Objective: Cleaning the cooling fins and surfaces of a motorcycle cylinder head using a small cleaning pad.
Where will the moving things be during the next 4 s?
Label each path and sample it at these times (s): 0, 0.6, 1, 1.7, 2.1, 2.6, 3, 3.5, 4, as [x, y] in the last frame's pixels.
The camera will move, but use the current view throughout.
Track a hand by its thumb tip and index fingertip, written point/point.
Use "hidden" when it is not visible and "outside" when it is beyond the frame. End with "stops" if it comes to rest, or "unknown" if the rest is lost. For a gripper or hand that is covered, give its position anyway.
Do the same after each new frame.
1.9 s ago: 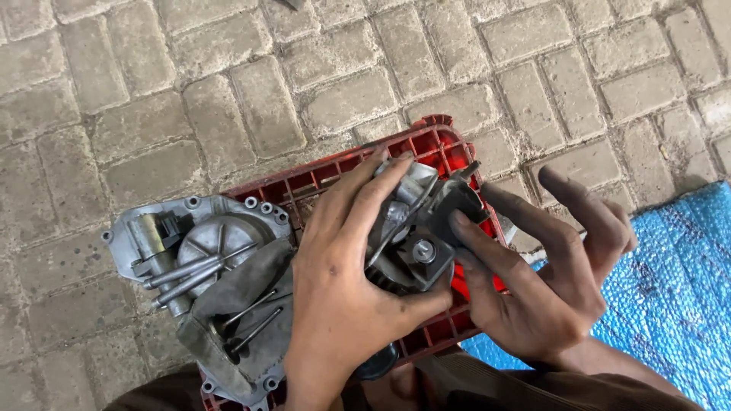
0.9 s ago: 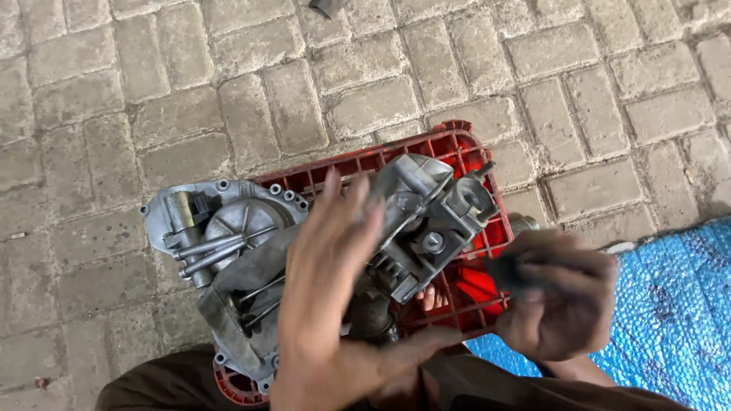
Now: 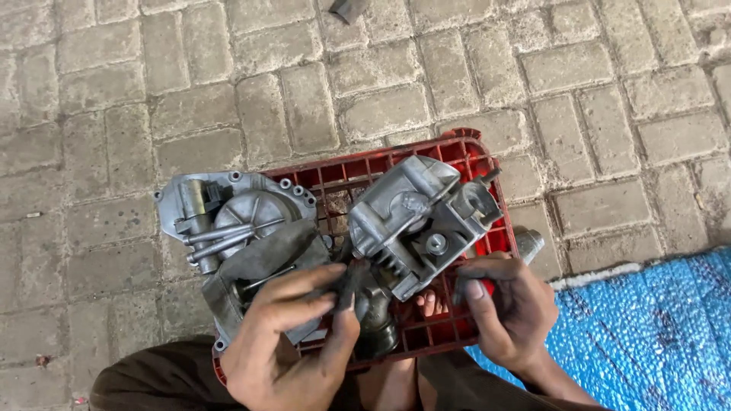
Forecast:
small dark cleaning pad: [354, 285] [411, 273] [413, 248] [417, 239] [412, 241] [419, 240] [417, 236] [398, 272] [454, 351]
left hand: [358, 311]/[324, 309] [401, 301]/[413, 283] [393, 298]/[411, 263] [400, 314]/[413, 249] [391, 293]/[407, 262] [395, 281]/[408, 252] [398, 292]/[408, 246] [381, 310]/[392, 292] [444, 368]/[444, 349]
right hand: [472, 285]/[469, 271] [448, 294]/[453, 283] [448, 292]/[450, 280] [445, 287]/[447, 274] [444, 288]/[444, 273] [442, 285]/[441, 269] [491, 272]/[482, 262] [493, 269]/[487, 263] [455, 346]/[448, 331]

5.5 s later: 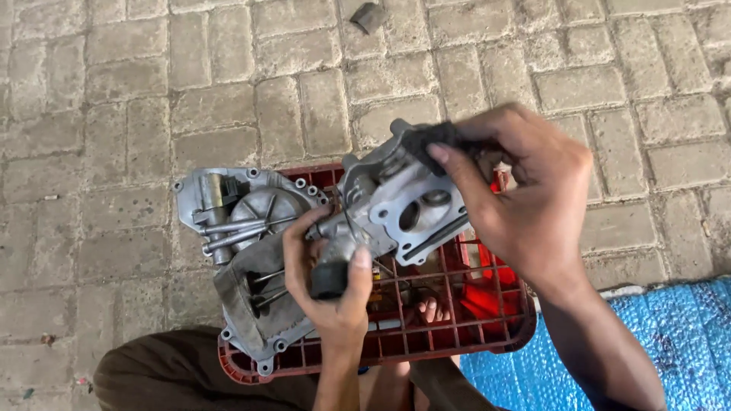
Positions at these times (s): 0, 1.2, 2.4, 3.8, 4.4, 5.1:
aluminium motorcycle cylinder head: [400, 200] [410, 198] [427, 200] [425, 195] stops
small dark cleaning pad: [432, 143] [456, 209] [542, 214] [446, 201] [437, 208] [423, 217]
left hand: [363, 252]/[328, 210] [382, 274]/[370, 232] [385, 271]/[376, 236] [387, 279]/[374, 235] [391, 279]/[379, 238] [386, 276]/[375, 242]
right hand: [442, 147]/[451, 138] [469, 226]/[462, 217] [556, 227]/[559, 222] [416, 296]/[438, 204] [429, 300]/[433, 210] [424, 309]/[424, 226]

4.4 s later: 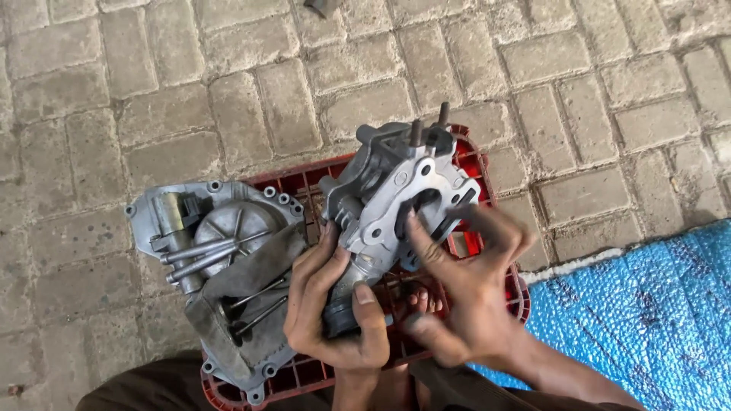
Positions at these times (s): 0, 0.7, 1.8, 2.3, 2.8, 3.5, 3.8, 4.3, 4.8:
aluminium motorcycle cylinder head: [397, 200] [401, 196] [404, 194] [403, 197] [394, 193] [407, 193] [410, 194] [406, 199] [419, 253]
small dark cleaning pad: [411, 211] [397, 223] [403, 278] hidden hidden hidden [516, 206] [505, 201] [573, 259]
left hand: [370, 293]/[352, 250] [364, 289]/[349, 253] [363, 283]/[351, 248] [360, 281]/[347, 245] [351, 279]/[339, 242] [362, 280]/[349, 242] [364, 282]/[351, 245] [363, 287]/[348, 241] [327, 331]/[337, 288]
right hand: [412, 311]/[407, 213] [407, 323]/[400, 232] [412, 291]/[413, 272] [539, 252]/[533, 246] [491, 229]/[492, 221] [477, 222]/[488, 201] [526, 200]/[534, 185] [471, 198]/[477, 194] [511, 262]/[531, 270]

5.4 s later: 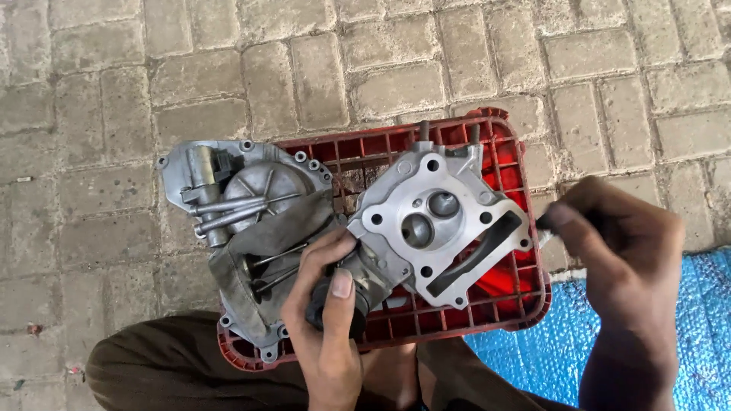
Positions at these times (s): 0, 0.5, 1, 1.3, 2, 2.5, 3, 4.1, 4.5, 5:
aluminium motorcycle cylinder head: [434, 226] [434, 219] [413, 202] [404, 199] [395, 201] [365, 197] [360, 185] [361, 187] stops
small dark cleaning pad: [554, 219] [581, 226] [533, 185] [518, 176] [403, 273] [433, 289] [364, 261] [374, 280] [375, 275] [378, 292]
left hand: [351, 285]/[361, 249] [376, 313]/[346, 240] [408, 327]/[342, 256] [406, 330]/[345, 256] [404, 330]/[329, 262] [415, 335]/[352, 263] [388, 319]/[329, 272] [363, 337]/[328, 261] [362, 328]/[328, 255] [358, 326]/[331, 261]
right hand: [554, 225]/[549, 222] [592, 230]/[612, 217] [524, 208]/[538, 188] [519, 175]/[530, 162] [408, 296]/[397, 309] [470, 312]/[425, 316] [386, 282]/[384, 294] [391, 308]/[403, 316] [398, 267]/[392, 296] [389, 309]/[390, 327]

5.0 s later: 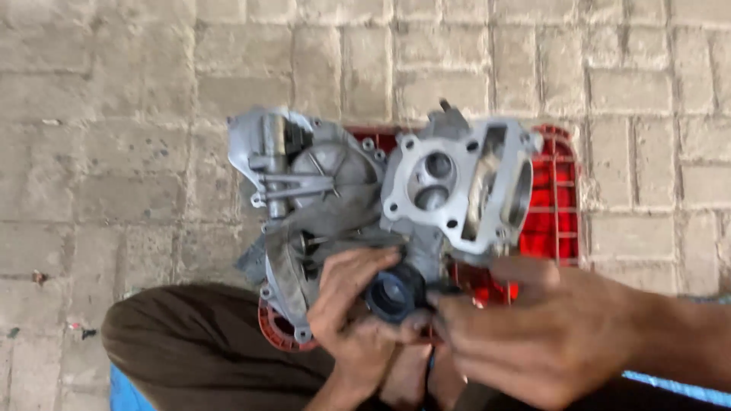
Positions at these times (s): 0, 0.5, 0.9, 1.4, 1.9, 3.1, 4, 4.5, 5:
small dark cleaning pad: [440, 295] [442, 298] [549, 251] [513, 218] [507, 238] [470, 249] [494, 244] [483, 250] [485, 260]
left hand: [434, 326]/[395, 258] [431, 315]/[389, 256] [440, 319]/[389, 260] [458, 315]/[381, 235] [452, 303]/[402, 258] [435, 293]/[396, 235] [433, 295]/[392, 227] [418, 287]/[402, 236] [415, 288]/[392, 227]
right hand: [451, 313]/[451, 332] [458, 336]/[449, 336] [595, 269]/[571, 272] [520, 232]/[526, 225] [510, 230]/[517, 228] [478, 263]/[481, 248] [501, 266]/[510, 246] [487, 274]/[483, 256] [504, 275]/[506, 269]

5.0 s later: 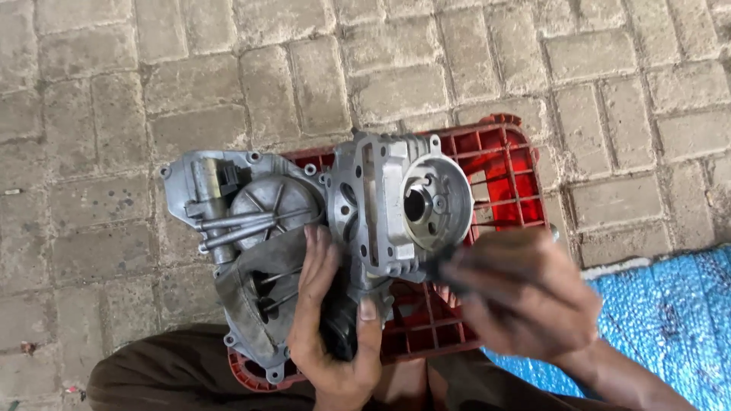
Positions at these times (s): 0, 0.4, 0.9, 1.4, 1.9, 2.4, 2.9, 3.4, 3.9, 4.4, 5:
small dark cleaning pad: [436, 266] [416, 267] [415, 270] [459, 257] [413, 226] [454, 236] [468, 221] [470, 218] [451, 253] [419, 146] [451, 257]
left hand: [368, 307]/[336, 248] [366, 307]/[333, 249] [365, 303]/[322, 247] [360, 304]/[319, 245] [359, 302]/[325, 246] [362, 301]/[328, 249] [363, 301]/[331, 249] [363, 300]/[329, 250] [364, 299]/[333, 251] [368, 300]/[341, 251] [364, 299]/[343, 252]
right hand: [460, 277]/[454, 275] [424, 284]/[412, 262] [429, 286]/[413, 274] [483, 251]/[471, 261] [417, 271]/[410, 258] [464, 249]/[448, 247] [476, 237]/[469, 228] [475, 239]/[466, 227] [472, 252]/[467, 235] [432, 173]/[422, 159] [482, 273]/[457, 265]

